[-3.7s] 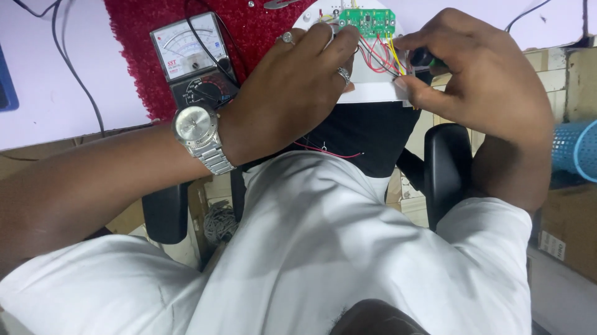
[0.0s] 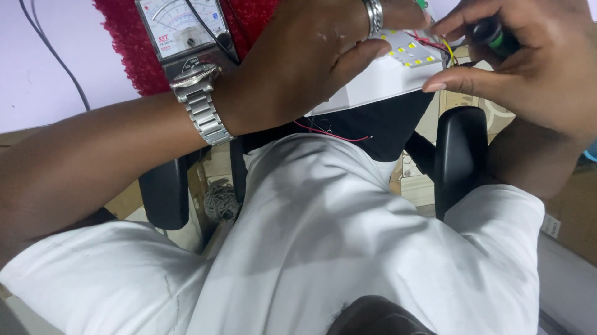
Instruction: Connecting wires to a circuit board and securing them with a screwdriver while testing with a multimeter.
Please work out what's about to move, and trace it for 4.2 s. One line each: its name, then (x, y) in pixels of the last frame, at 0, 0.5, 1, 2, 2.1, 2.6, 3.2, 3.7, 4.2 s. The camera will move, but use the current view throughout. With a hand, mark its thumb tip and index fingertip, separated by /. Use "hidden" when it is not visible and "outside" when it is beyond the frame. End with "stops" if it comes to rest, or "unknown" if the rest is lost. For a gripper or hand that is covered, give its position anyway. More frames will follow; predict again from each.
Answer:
red multimeter lead: (326, 133) (330, 133) (332, 132) (354, 126) (361, 132) (369, 177) (366, 184) (372, 167) (342, 157)
black multimeter lead: (215, 39) (215, 39) (215, 39) (215, 39) (215, 39) (278, 110) (351, 186) (276, 104) (320, 141)
left hand: (386, 41)/(422, 22) (401, 114)/(396, 74) (310, 133)/(320, 139) (338, 144)/(325, 148) (345, 151)/(338, 153) (340, 160)/(346, 160) (363, 148)/(363, 152) (368, 175)/(389, 149) (344, 221)/(343, 207)

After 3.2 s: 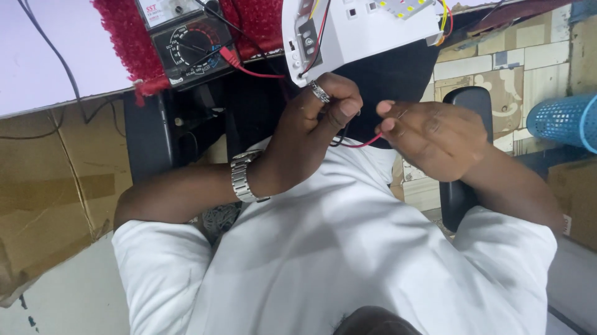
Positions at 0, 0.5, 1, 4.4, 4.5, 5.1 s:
red multimeter lead: (359, 145) (364, 126) (333, 126) (341, 84) stops
black multimeter lead: (341, 136) (259, 53) (311, 116) (299, 122) stops
left hand: (352, 100)/(354, 111) (360, 135)/(380, 109) (341, 204)/(339, 188) unknown
right hand: (387, 124)/(385, 123) (376, 118)/(377, 114) (385, 90)/(391, 96) (406, 27)/(398, 28) (407, 25)/(398, 28) (400, 31)/(396, 31)

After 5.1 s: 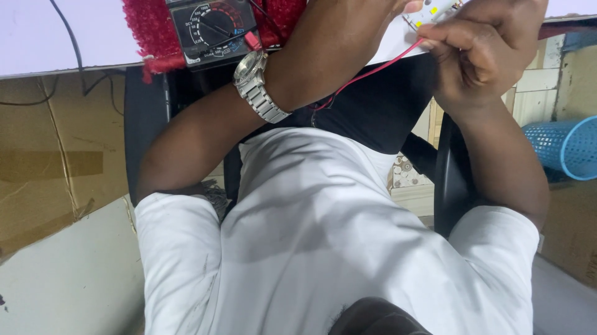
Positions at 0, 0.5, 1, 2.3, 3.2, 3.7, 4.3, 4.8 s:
square LED board: (432, 9) (430, 19) (430, 19) (430, 19) (443, 3) (448, 2) (434, 6) (430, 8)
red multimeter lead: (359, 78) (364, 125) (286, 89) (293, 88) (268, 55) stops
black multimeter lead: (312, 114) (312, 114) (290, 67) (389, 124) (400, 86) (401, 82) (399, 81) (395, 82)
left hand: (410, 4)/(397, 19) (405, 72)/(401, 72) (397, 124)/(407, 114) (390, 136)/(401, 114) (412, 15)/(405, 22) (406, 11)/(398, 28) (374, 11)/(389, 21) (383, 11)/(387, 25)
right hand: (430, 31)/(424, 31) (394, 106)/(386, 111) (396, 116)/(395, 127) (407, 127)/(405, 135) (451, 44)/(455, 40) (453, 32)/(457, 33) (454, 28)/(457, 29) (443, 32)/(440, 35)

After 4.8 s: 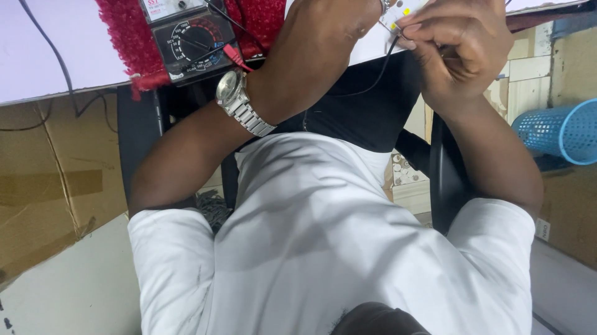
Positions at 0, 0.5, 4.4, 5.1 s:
square LED board: (399, 11) (404, 11) hidden outside
black multimeter lead: (375, 84) (372, 88) (369, 87) (375, 37)
right hand: (412, 33)/(411, 37) (400, 35)/(405, 33) (404, 26)/(405, 38) outside

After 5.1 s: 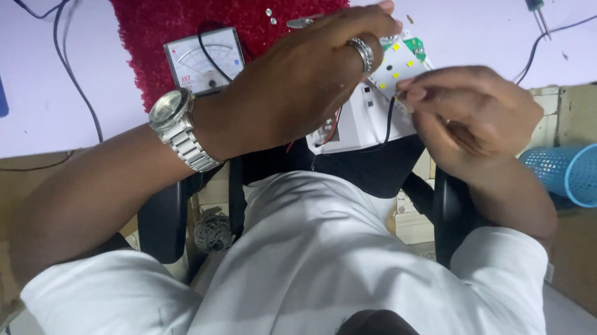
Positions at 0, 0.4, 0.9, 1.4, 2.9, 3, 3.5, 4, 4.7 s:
black multimeter lead: (386, 138) (380, 126) (373, 124) (372, 122) (371, 123) (372, 124) (370, 126) (370, 123) (422, 127)
left hand: (353, 67)/(376, 56) (355, 60)/(382, 44) (339, 69)/(371, 51) (335, 70)/(370, 52) (349, 67)/(371, 64) (348, 66)/(369, 68) (348, 70)/(370, 69) (349, 70)/(369, 68) (363, 69)/(356, 58)
right hand: (414, 92)/(416, 103) (406, 94)/(409, 94) (402, 92)/(409, 93) (397, 88)/(401, 91) (401, 90)/(405, 95) (402, 90)/(407, 95) (401, 96)/(407, 98) (400, 90)/(405, 95) (449, 113)/(461, 113)

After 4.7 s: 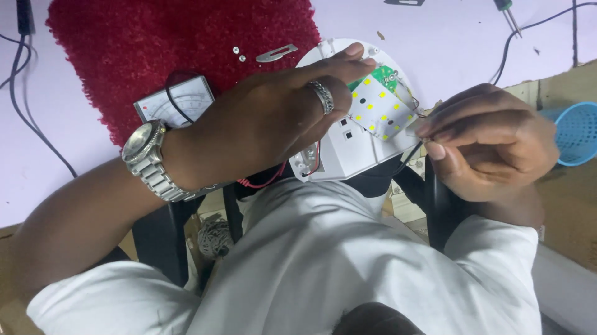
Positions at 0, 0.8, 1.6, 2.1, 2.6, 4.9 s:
square LED board: (380, 109) (384, 109) (377, 137) (377, 131) (369, 133) (356, 138)
black multimeter lead: (403, 165) (337, 210) (233, 131) stops
left hand: (339, 111)/(331, 105) (322, 250)/(312, 246) (370, 209)/(374, 202) (371, 186)/(380, 172) (368, 184)/(376, 174) (377, 191)/(355, 138)
right hand: (429, 142)/(440, 141) (415, 146)/(431, 118) (409, 142)/(396, 132) (416, 139)/(402, 126) (388, 130)/(394, 128) unknown

